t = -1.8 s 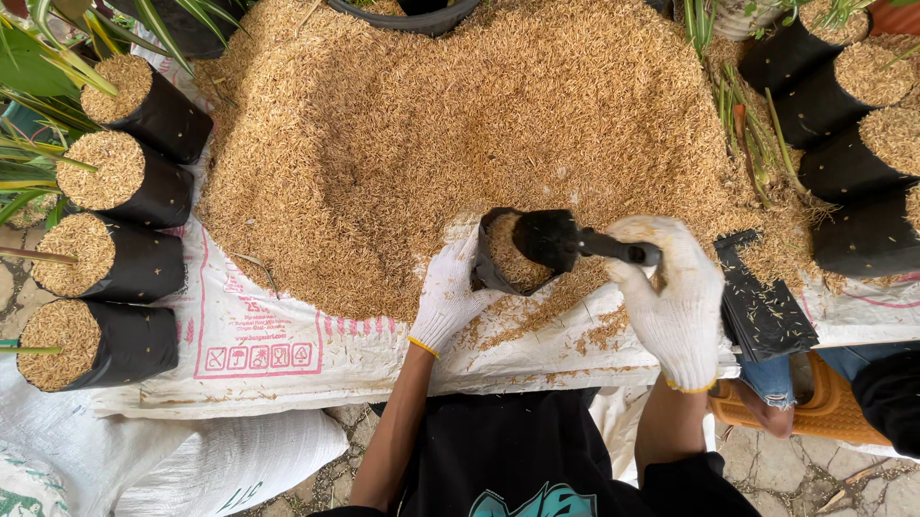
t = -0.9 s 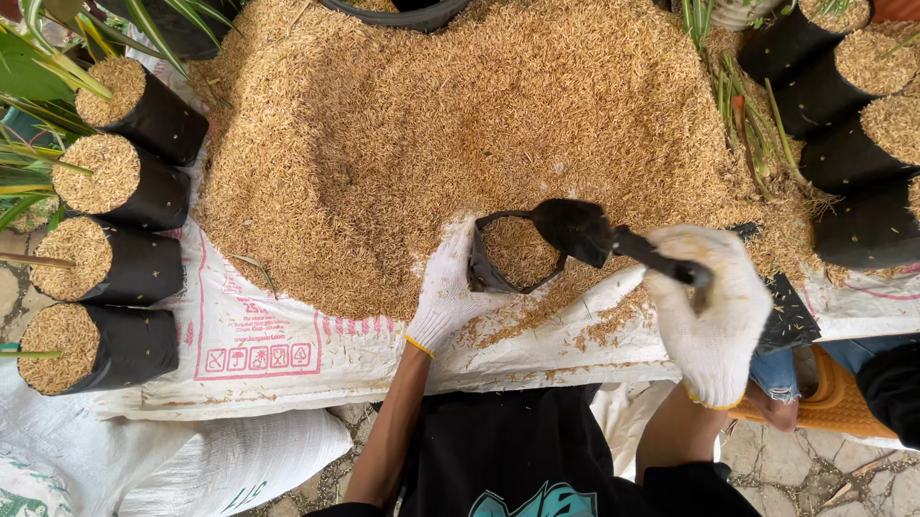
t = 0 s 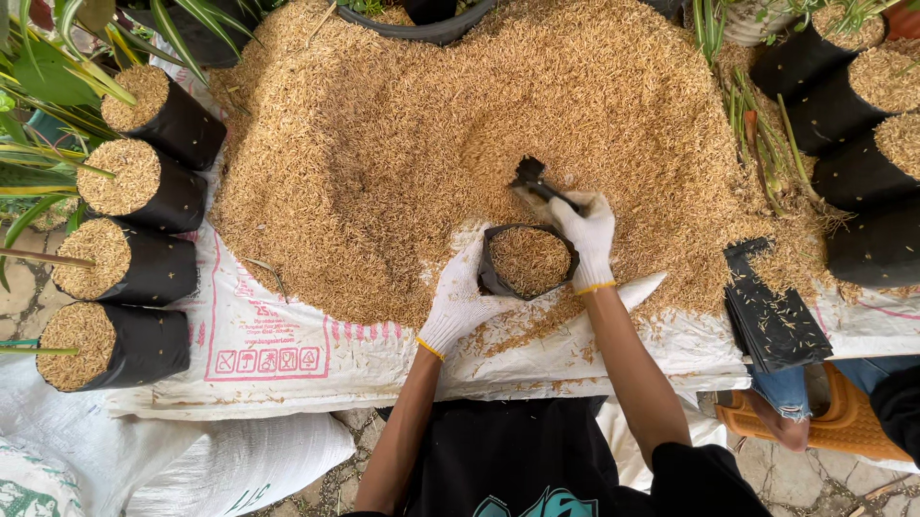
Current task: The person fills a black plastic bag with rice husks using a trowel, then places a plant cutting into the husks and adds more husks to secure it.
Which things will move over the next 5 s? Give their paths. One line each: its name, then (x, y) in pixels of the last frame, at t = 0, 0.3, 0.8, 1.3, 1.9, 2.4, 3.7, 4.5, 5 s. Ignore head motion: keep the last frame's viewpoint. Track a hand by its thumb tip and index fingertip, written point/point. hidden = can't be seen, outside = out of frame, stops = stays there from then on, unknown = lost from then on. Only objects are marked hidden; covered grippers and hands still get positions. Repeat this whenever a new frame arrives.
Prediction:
black garden trowel: (533, 178) (522, 167) (544, 169) (582, 202) (599, 260) (594, 263) (621, 262) (583, 259) (570, 275)
right hand: (552, 199)/(569, 197) (530, 185)/(551, 180) (565, 190)/(586, 188) (627, 219)/(646, 219) (650, 265)/(674, 259) (644, 273)/(675, 255) (667, 272)/(674, 252) (609, 286)/(631, 245) (606, 293)/(614, 272)

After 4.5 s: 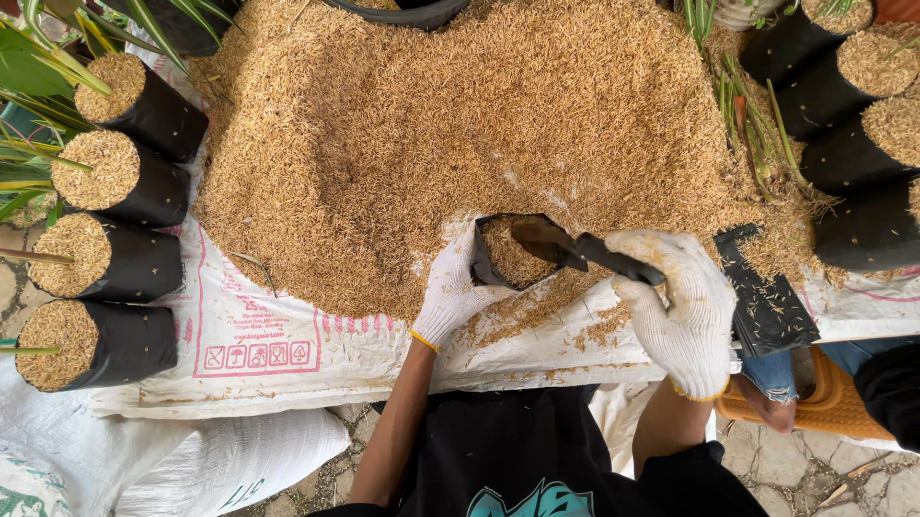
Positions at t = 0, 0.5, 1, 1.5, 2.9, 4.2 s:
black garden trowel: (578, 248) (565, 264) (597, 259) (597, 255) (589, 207) (589, 207)
left hand: (517, 295)/(477, 221) (522, 293)/(488, 231) (518, 295)/(477, 227) (522, 296)/(480, 227) (510, 263)/(458, 195) (515, 278)/(477, 206)
right hand: (605, 276)/(626, 234) (602, 283)/(609, 261) (648, 282)/(645, 248) (645, 277)/(647, 246) (542, 239)/(553, 209) (515, 274)/(520, 263)

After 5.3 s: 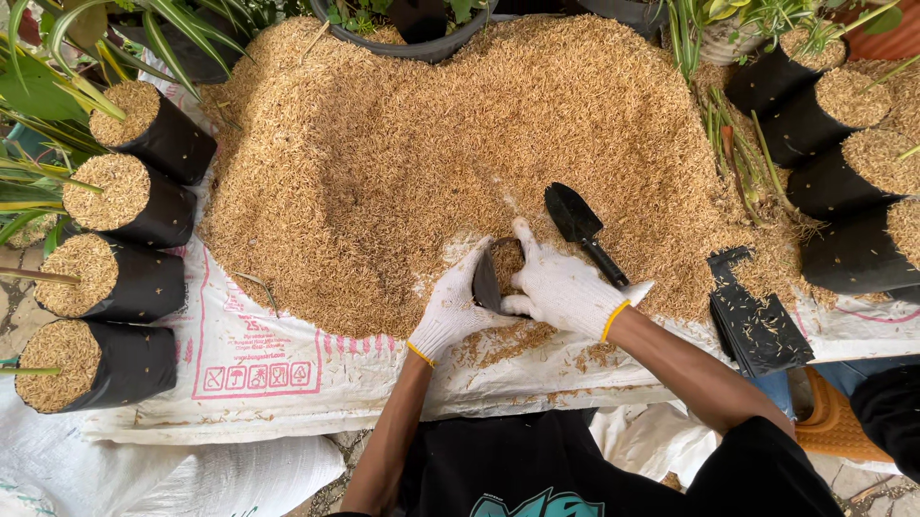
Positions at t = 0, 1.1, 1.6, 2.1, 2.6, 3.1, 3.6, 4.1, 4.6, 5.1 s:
left hand: (523, 304)/(489, 233) (533, 300)/(501, 228) (522, 314)/(492, 232) (501, 295)/(511, 267) (537, 311)/(506, 240) (531, 314)/(504, 241) (536, 317)/(507, 239) (546, 310)/(502, 235) (547, 313)/(502, 236) (557, 295)/(501, 238)
right hand: (497, 306)/(519, 274) (482, 307)/(516, 286) (499, 309)/(528, 285) (659, 207)/(677, 215) (778, 195)/(775, 200) (772, 201)/(773, 196) (789, 193)/(801, 168) (799, 201)/(809, 196) (759, 204)/(765, 191) (791, 166)/(785, 161)

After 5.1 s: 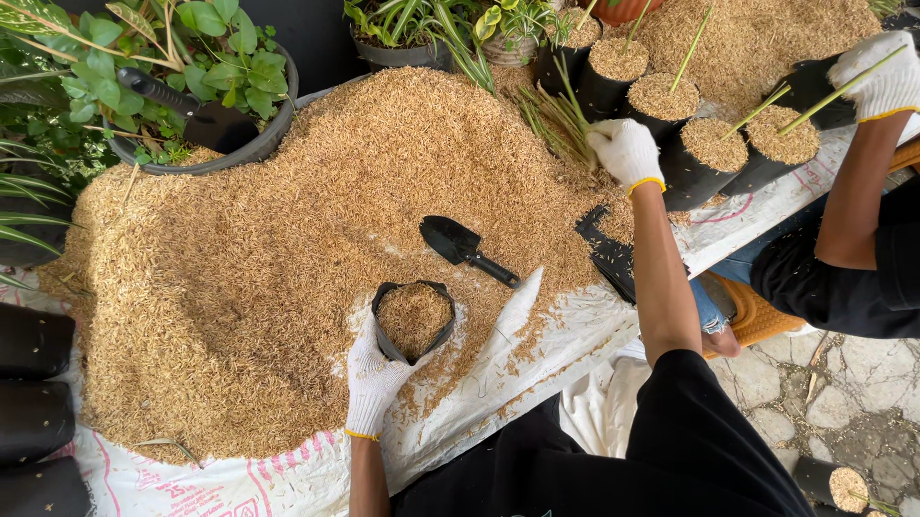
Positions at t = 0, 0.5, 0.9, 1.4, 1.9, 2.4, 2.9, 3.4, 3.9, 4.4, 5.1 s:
green plant stem cutting: (571, 101) (578, 117) (607, 86) (592, 94) (498, 169) (370, 263) (361, 260) (383, 263) (402, 303) (399, 310) (395, 319)
left hand: (437, 331)/(373, 299) (445, 342)/(369, 295) (438, 350)/(381, 293) (435, 356)/(381, 295) (430, 345)/(374, 274) (407, 300)/(388, 286) (393, 297)/(388, 280) (376, 306)/(374, 282) (419, 389)/(346, 300) (416, 360)/(353, 291) (414, 362)/(351, 294)
right hand: (588, 137)/(585, 134) (586, 152)/(592, 149) (590, 136)/(587, 125) (560, 132)/(563, 134) (462, 202)/(456, 187) (354, 295)/(365, 287) (359, 299)/(348, 286) (370, 294)/(368, 278) (392, 317)/(389, 316) (389, 326)/(394, 322) (395, 328)/(395, 328)

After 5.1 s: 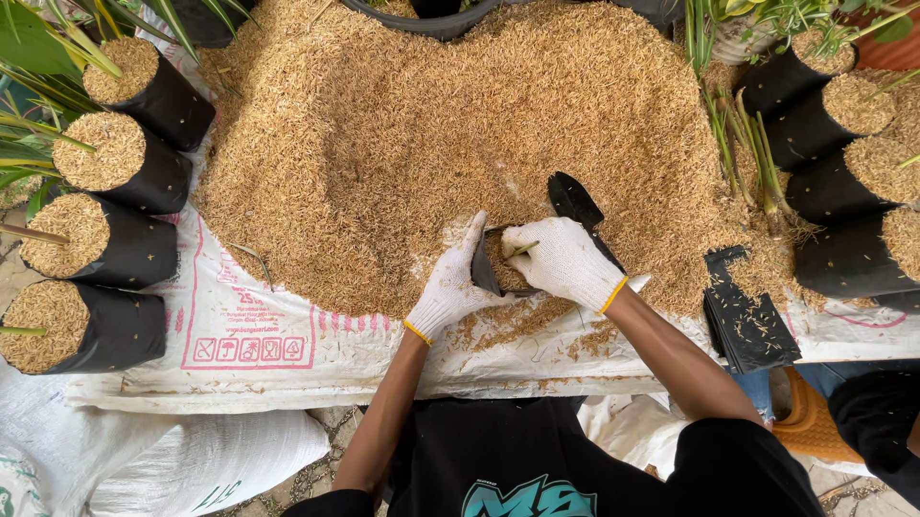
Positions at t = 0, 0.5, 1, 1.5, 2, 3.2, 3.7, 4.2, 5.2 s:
black garden trowel: (585, 215) (585, 215) (593, 218) (553, 152) (567, 140) (623, 226) (628, 250) (613, 255) (634, 272)
left hand: (517, 298)/(485, 207) (510, 270)/(505, 226) (540, 257)/(538, 241) (530, 259)/(530, 243) (521, 255)/(521, 245) (529, 253)/(531, 242) (521, 256)/(521, 246) stops
right hand: (512, 258)/(512, 258) (577, 224)/(571, 206) (596, 240)/(602, 220) (536, 165)/(541, 150) (573, 143)/(582, 143) (660, 244)/(668, 235) (667, 260)/(679, 251) (651, 263)/(675, 248) (645, 261)/(676, 242)

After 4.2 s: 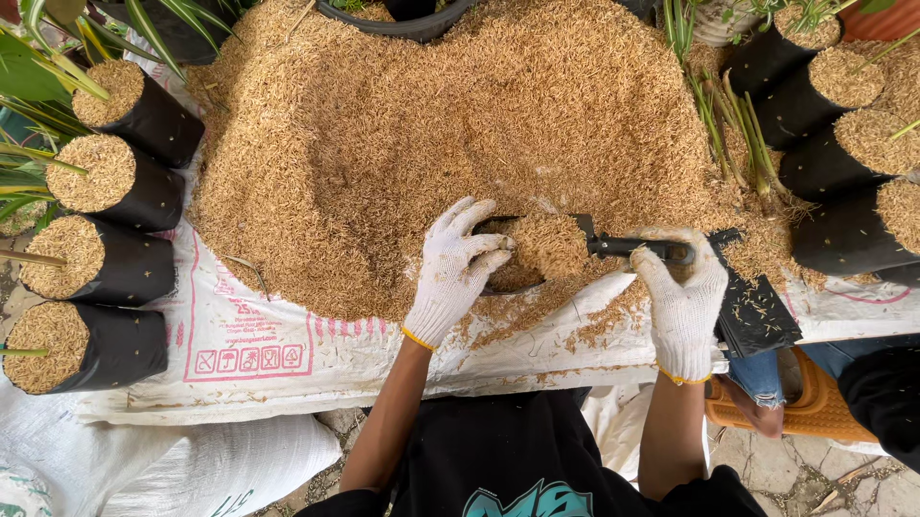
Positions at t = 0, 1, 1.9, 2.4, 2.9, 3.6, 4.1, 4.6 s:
black garden trowel: (588, 244) (594, 257) (574, 256) (629, 201) (636, 189) (566, 201) (544, 220) (558, 195)
left hand: (509, 252)/(510, 242) (509, 251)/(508, 242) (511, 248)/(513, 237) (512, 257)/(501, 213) (491, 246)/(496, 209) (506, 251)/(504, 240) stops
right hand: (636, 250)/(659, 234) (625, 249)/(654, 228) (600, 250)/(629, 225) (648, 224)/(658, 220) (571, 225)/(597, 189) (529, 238)/(537, 213) (516, 228)/(517, 223) (506, 202)/(514, 186)

